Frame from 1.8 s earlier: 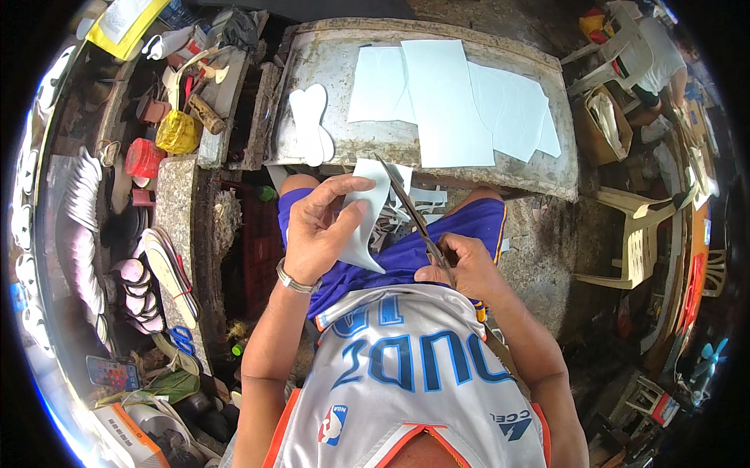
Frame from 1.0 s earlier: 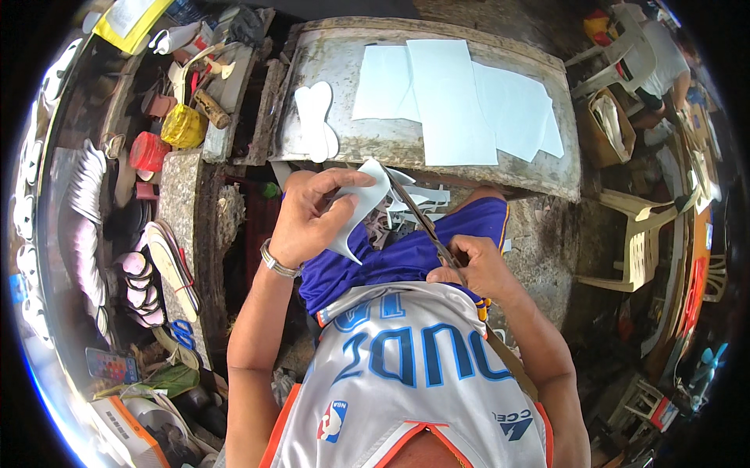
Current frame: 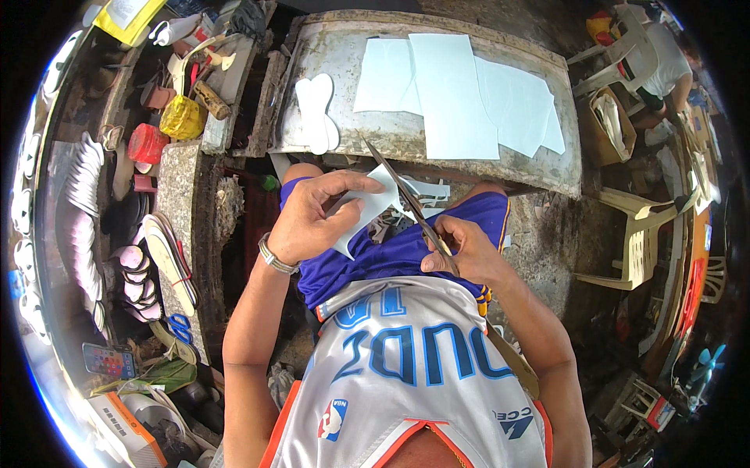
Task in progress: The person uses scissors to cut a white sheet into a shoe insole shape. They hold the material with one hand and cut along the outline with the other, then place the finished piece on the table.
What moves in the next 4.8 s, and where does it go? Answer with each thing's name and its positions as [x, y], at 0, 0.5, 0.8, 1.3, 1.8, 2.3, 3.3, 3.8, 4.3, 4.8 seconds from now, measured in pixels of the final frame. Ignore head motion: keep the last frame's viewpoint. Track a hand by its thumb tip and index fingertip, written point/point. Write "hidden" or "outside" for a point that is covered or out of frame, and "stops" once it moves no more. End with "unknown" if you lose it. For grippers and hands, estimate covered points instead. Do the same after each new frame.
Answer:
large metal scissors: [416, 209] [420, 214] [423, 217] [430, 223] [439, 217] [468, 227] [480, 207] [442, 238] [440, 216] [443, 206]
white insole cutout: [364, 207] [364, 211] [364, 214] [353, 206] [336, 185] [314, 142] [325, 106] stops
large white sheet: [454, 97] [454, 97] [454, 97] [454, 97] [454, 97] [454, 97] [457, 94] [431, 100] [440, 123] [447, 126]
left hand: [355, 210]/[375, 191] [352, 212]/[370, 204] [349, 214]/[365, 208] [349, 209]/[347, 187] [350, 194]/[344, 168] [324, 120]/[310, 110] [446, 125]/[419, 117] [415, 120]/[395, 90] [424, 141]/[410, 112] [422, 141]/[405, 107]
right hand: [417, 270]/[438, 250] [425, 272]/[448, 252] [432, 275]/[456, 254] [444, 277]/[466, 256] [449, 271]/[477, 254] [462, 257]/[479, 265] [468, 237]/[473, 248] [444, 272]/[433, 273] [434, 251]/[431, 255] [427, 248]/[436, 248]

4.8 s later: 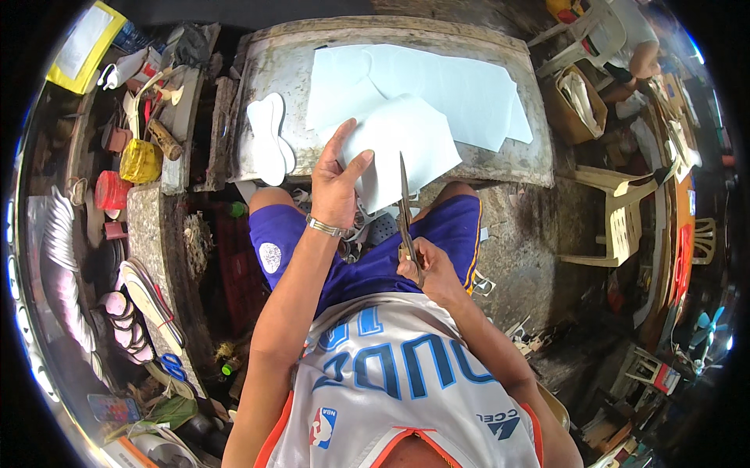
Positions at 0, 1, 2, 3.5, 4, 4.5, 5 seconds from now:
large white sheet: [396, 140] [396, 135] [391, 150] [386, 151] [388, 151] [385, 150] [374, 153]
left hand: [374, 156]/[354, 122] [362, 150]/[336, 116] [347, 134]/[321, 99] [354, 152]/[326, 98] [355, 156]/[324, 98] [346, 137]/[318, 83] [342, 147]/[317, 92]
right hand: [394, 265]/[404, 261] [389, 271]/[409, 263] [404, 283]/[424, 272] [391, 278]/[411, 267] [393, 284]/[413, 271] [398, 284]/[416, 275] [390, 282]/[402, 268]

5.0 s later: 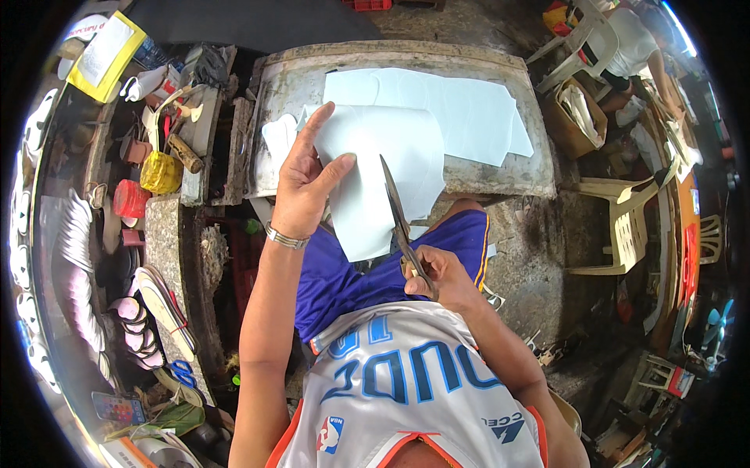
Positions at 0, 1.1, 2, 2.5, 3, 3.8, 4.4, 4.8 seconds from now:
left hand: [355, 161]/[332, 112] [360, 172]/[333, 118] [369, 168]/[350, 114] [367, 173]/[339, 113] [367, 175]/[337, 114] [362, 178]/[341, 117] [364, 186]/[346, 118] [366, 189]/[351, 118]
right hand: [400, 287]/[411, 276] [389, 286]/[405, 274] [391, 283]/[407, 276] [387, 284]/[406, 273] [389, 286]/[407, 277] [390, 275]/[405, 266] [398, 284]/[416, 273] [403, 286]/[417, 275]

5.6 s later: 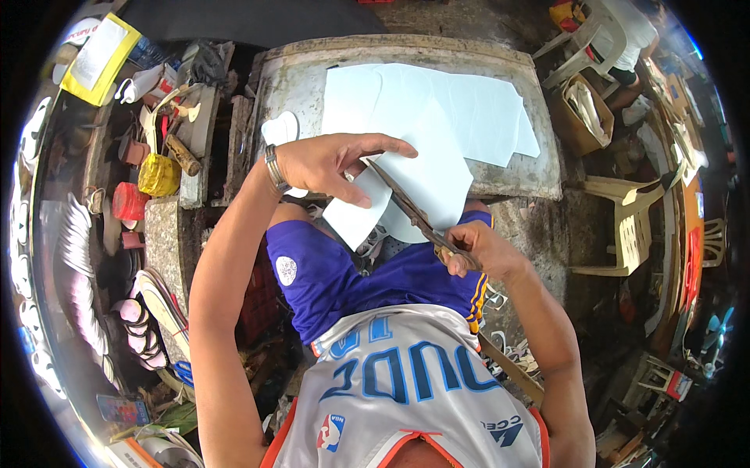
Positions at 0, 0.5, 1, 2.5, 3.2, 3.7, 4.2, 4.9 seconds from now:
large metal scissors: [418, 219] [416, 160] [404, 155] [368, 216] [373, 221] [372, 220] [371, 225] [357, 240]
large white sheet: [424, 170] [414, 148] [411, 136] stops
white insole piece with untrimmed edges: hidden [351, 157] [341, 153] [326, 203] [321, 207] [318, 210] [308, 218] [287, 236]
left hand: [370, 207]/[414, 151] [372, 131]/[407, 99] [336, 153]/[333, 114] [333, 195]/[306, 149] [329, 200]/[305, 148] [327, 204]/[304, 146] [318, 214]/[305, 151] [300, 231]/[301, 169]
right hand: [440, 268]/[443, 260] [417, 194]/[439, 202] [397, 203]/[412, 201] [361, 272]/[386, 256] [369, 278]/[398, 257] [372, 278]/[401, 258] [379, 284]/[407, 260] [371, 295]/[396, 271]

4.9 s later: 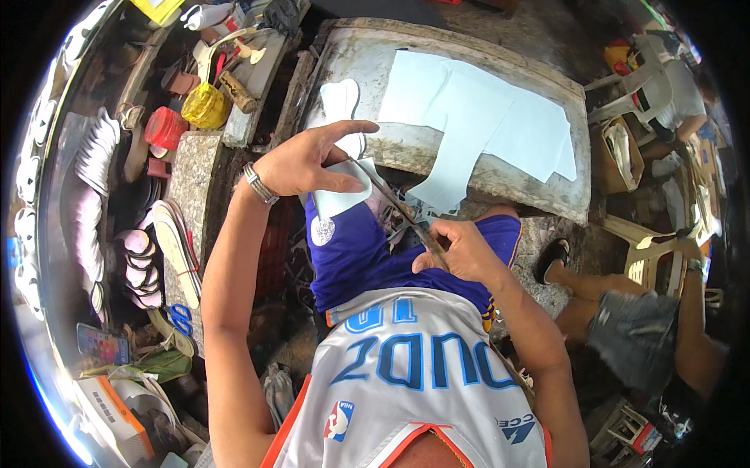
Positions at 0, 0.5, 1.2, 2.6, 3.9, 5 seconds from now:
large metal scissors: [405, 213] [410, 217] [406, 212] [423, 213] [425, 222] [422, 219]
white insole piece with untrimmed edges: [343, 191] [341, 192] [348, 165] [359, 153] [374, 151] [385, 149]
left hand: [360, 188]/[372, 129] [366, 202]/[384, 210] [364, 166]/[343, 152] [383, 175]/[359, 145] [383, 171]/[371, 130] [388, 168]/[385, 139]
right hand: [410, 269]/[434, 252] [408, 266]/[432, 259] [397, 264]/[415, 256] [412, 269]/[436, 254] [420, 278]/[442, 273] [409, 278]/[431, 268]

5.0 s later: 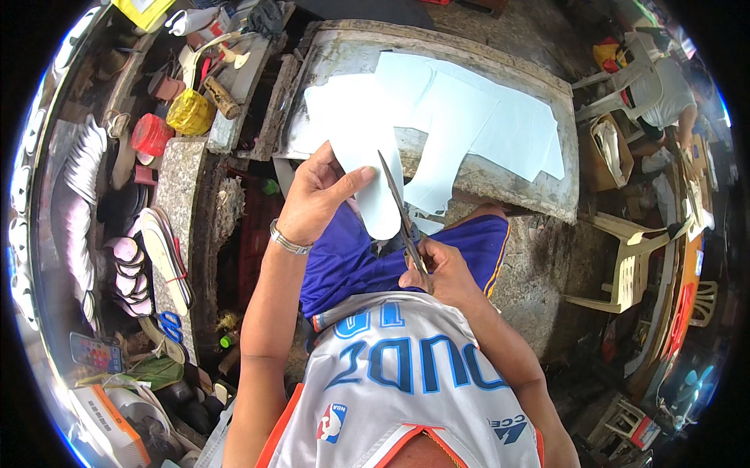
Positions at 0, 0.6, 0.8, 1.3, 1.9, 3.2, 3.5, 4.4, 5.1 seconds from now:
large metal scissors: [405, 222] [404, 229] [403, 233] [404, 197] [403, 193] [404, 194] [404, 192] [406, 211] [413, 207]
white insole piece with untrimmed edges: [366, 152] [368, 157] [363, 153] [370, 158] [371, 163] [373, 167] [373, 167] [379, 187] [383, 192]
left hand: [369, 172]/[366, 142] [368, 171]/[365, 144] [351, 153]/[351, 133] [363, 172]/[357, 151] [370, 180]/[364, 159] [378, 195]/[369, 175] [378, 198]/[368, 176] [373, 191]/[361, 162] [378, 199]/[368, 170]
right hand: [393, 281]/[417, 271] [390, 282]/[412, 275] [391, 284]/[412, 276] [396, 276]/[408, 269] [396, 277]/[397, 255] [397, 277]/[397, 260] [394, 278]/[398, 260] [398, 276]/[406, 258] [402, 270]/[407, 250]

